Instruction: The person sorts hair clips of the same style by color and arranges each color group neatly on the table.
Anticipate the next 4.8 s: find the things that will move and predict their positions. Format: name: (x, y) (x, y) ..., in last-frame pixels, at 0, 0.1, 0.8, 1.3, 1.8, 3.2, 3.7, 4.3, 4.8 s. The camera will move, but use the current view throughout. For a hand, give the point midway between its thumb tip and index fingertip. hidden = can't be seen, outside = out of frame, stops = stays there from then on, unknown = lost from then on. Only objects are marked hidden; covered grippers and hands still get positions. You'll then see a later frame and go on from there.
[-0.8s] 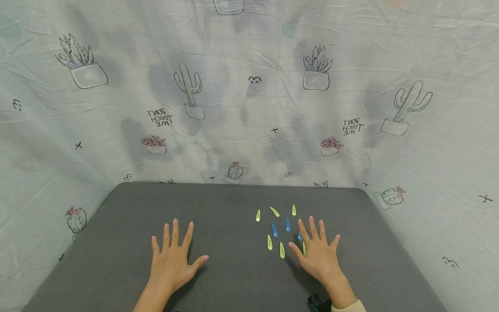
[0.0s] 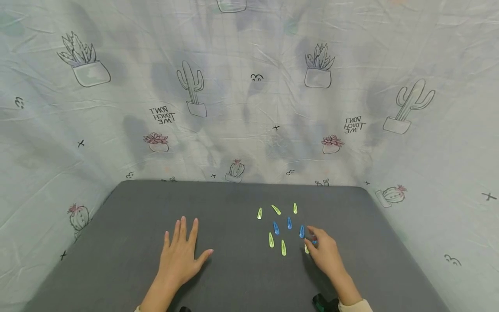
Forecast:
lime green snap hair clip: (260, 213) (260, 213) (260, 213) (260, 213) (260, 213) (259, 213) (248, 216) (216, 219) (218, 222)
left hand: (201, 237) (203, 236) (225, 229) (246, 218) (255, 212) (257, 213) (245, 215) (213, 218) (213, 221)
right hand: (305, 236) (307, 239) (307, 248) stops

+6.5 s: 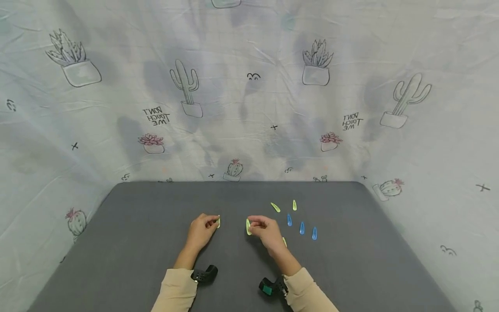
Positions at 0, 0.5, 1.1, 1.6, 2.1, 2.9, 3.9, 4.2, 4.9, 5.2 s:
lime green snap hair clip: (249, 227) (226, 223) stops
right hand: (246, 226) (224, 222) (220, 223) (221, 222) (224, 222) (257, 231) (279, 241) stops

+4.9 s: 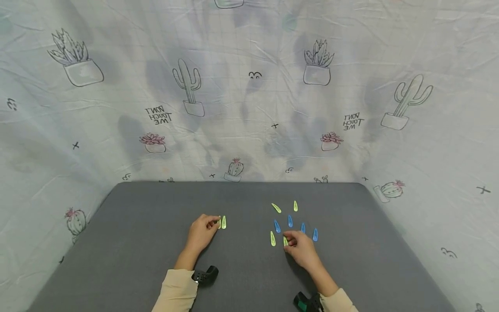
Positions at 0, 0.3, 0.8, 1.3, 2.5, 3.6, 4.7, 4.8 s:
lime green snap hair clip: (286, 244) (286, 244) (285, 243) (282, 241) (242, 229) (229, 222) stops
right hand: (282, 244) (284, 244) (283, 242) (279, 239) (240, 228) (227, 220) (235, 219) (238, 220)

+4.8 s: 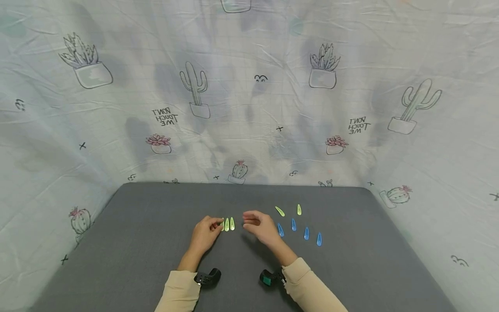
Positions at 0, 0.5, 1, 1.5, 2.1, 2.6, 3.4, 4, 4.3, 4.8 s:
lime green snap hair clip: (275, 242) (275, 242) (275, 242) (276, 242) (275, 241) (274, 240) (267, 235) (254, 230) (245, 226) (239, 224)
right hand: (241, 221) (257, 228) (272, 235) (273, 241) (270, 242) (269, 239) (264, 234) (252, 229) (243, 225) (237, 223)

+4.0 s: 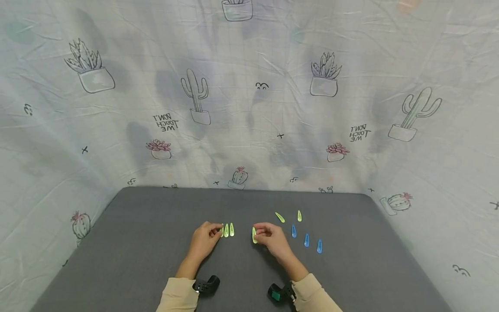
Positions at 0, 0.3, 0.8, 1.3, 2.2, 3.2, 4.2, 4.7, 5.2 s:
lime green snap hair clip: (254, 236) (245, 232) (239, 229) stops
right hand: (252, 234) (243, 231) (236, 229) (235, 228) (236, 227) (250, 224) (296, 216) stops

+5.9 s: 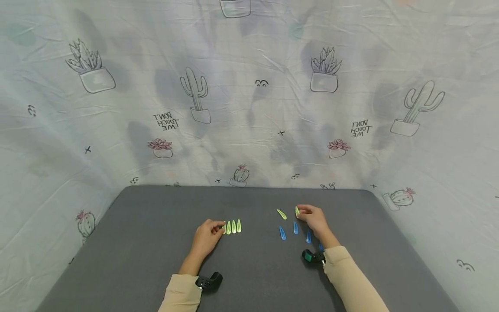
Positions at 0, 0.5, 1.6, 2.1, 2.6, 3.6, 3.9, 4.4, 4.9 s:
lime green snap hair clip: (297, 212) (286, 214) (249, 224) (245, 224) (244, 224) (243, 228) stops
right hand: (297, 213) (285, 216) (247, 226) (242, 226) (243, 226) (242, 228) (245, 230) (262, 225) (281, 215)

